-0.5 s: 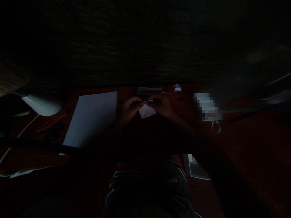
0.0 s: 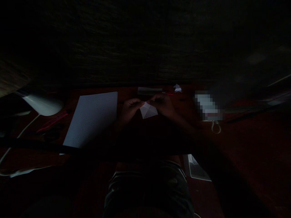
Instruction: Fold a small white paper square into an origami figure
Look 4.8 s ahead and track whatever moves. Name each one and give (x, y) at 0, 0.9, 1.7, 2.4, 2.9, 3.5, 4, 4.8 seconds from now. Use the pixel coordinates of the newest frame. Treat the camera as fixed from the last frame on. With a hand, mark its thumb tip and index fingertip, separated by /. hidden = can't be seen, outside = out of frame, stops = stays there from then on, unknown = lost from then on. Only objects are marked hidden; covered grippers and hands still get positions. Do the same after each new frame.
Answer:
small folded white paper square: (148, 110) (149, 107) (152, 100) (148, 109) (150, 101) (147, 103) (142, 102) (145, 104)
left hand: (146, 102)/(142, 106) (143, 101)/(138, 104) (140, 99)/(141, 96) (142, 99)/(139, 96) (143, 104)/(142, 97) (145, 103)/(142, 97) (136, 94)/(133, 96) (142, 106)/(138, 98)
right hand: (144, 102)/(149, 104) (147, 97)/(153, 102) (152, 91)/(154, 96) (149, 105)/(146, 99) (155, 102)/(150, 91) (150, 100)/(152, 96) (149, 104)/(148, 104) (149, 108)/(153, 109)

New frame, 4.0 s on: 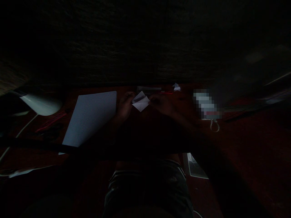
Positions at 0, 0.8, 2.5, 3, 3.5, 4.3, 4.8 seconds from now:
left hand: (135, 93)/(132, 95) (141, 105)/(137, 97) (140, 105)/(140, 95) (141, 103)/(138, 103) (142, 105)/(142, 107) (140, 109)/(144, 108) (141, 110)/(145, 110)
right hand: (148, 104)/(147, 103) (149, 107)/(152, 108) (145, 104)/(148, 105) unknown

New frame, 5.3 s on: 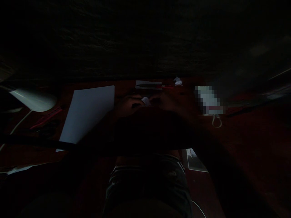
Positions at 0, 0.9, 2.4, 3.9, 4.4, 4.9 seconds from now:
left hand: (142, 106)/(145, 107) (144, 104)/(141, 99) (142, 101)/(137, 103) (142, 101)/(140, 103) (142, 101)/(142, 100) (143, 101)/(141, 99)
right hand: (150, 104)/(146, 105) (146, 103)/(144, 98) (145, 103)/(147, 104) (144, 101)/(147, 103) (143, 101)/(146, 102) (142, 101)/(147, 101)

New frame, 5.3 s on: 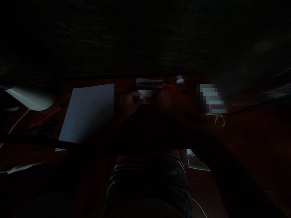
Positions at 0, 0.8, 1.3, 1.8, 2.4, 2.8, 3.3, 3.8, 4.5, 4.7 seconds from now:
left hand: (141, 100)/(139, 101) (141, 103)/(144, 104) (139, 101)/(140, 104) (139, 102)/(142, 105) (140, 101)/(144, 97) (140, 102)/(143, 100) (142, 103)/(143, 100) (142, 102)/(143, 101) (142, 103)/(143, 103) (142, 103)/(144, 103)
right hand: (145, 98)/(149, 99) (146, 104)/(144, 103) (152, 102)/(144, 104) (150, 103)/(144, 102) (150, 102)/(146, 99) (150, 102)/(144, 101) (149, 102)/(143, 100) (148, 102)/(145, 102) (150, 104)/(144, 103) (150, 104)/(144, 103)

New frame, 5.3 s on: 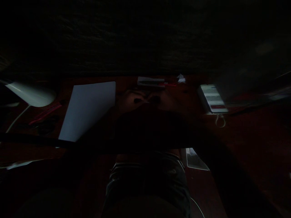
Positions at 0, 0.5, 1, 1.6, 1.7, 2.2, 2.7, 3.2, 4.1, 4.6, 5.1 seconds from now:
left hand: (144, 102)/(145, 103) (143, 102)/(143, 102) (140, 101)/(145, 103) (139, 102)/(144, 104) (140, 102)/(144, 104) (140, 102)/(146, 104) (140, 103)/(145, 103) (139, 100)/(143, 102) (142, 100)/(147, 99) (140, 100)/(146, 100) (136, 104)/(149, 102)

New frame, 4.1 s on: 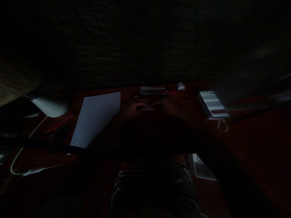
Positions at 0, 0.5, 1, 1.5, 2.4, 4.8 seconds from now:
left hand: (145, 107)/(149, 107) (143, 108)/(149, 107) (140, 111)/(151, 109) (140, 110)/(149, 109) (145, 108)/(148, 109) (148, 115)/(148, 111)
right hand: (154, 107)/(146, 108) (154, 107)/(148, 109) (156, 108)/(149, 111) (161, 110)/(154, 113) (154, 108)/(149, 109) (156, 112)/(153, 112)

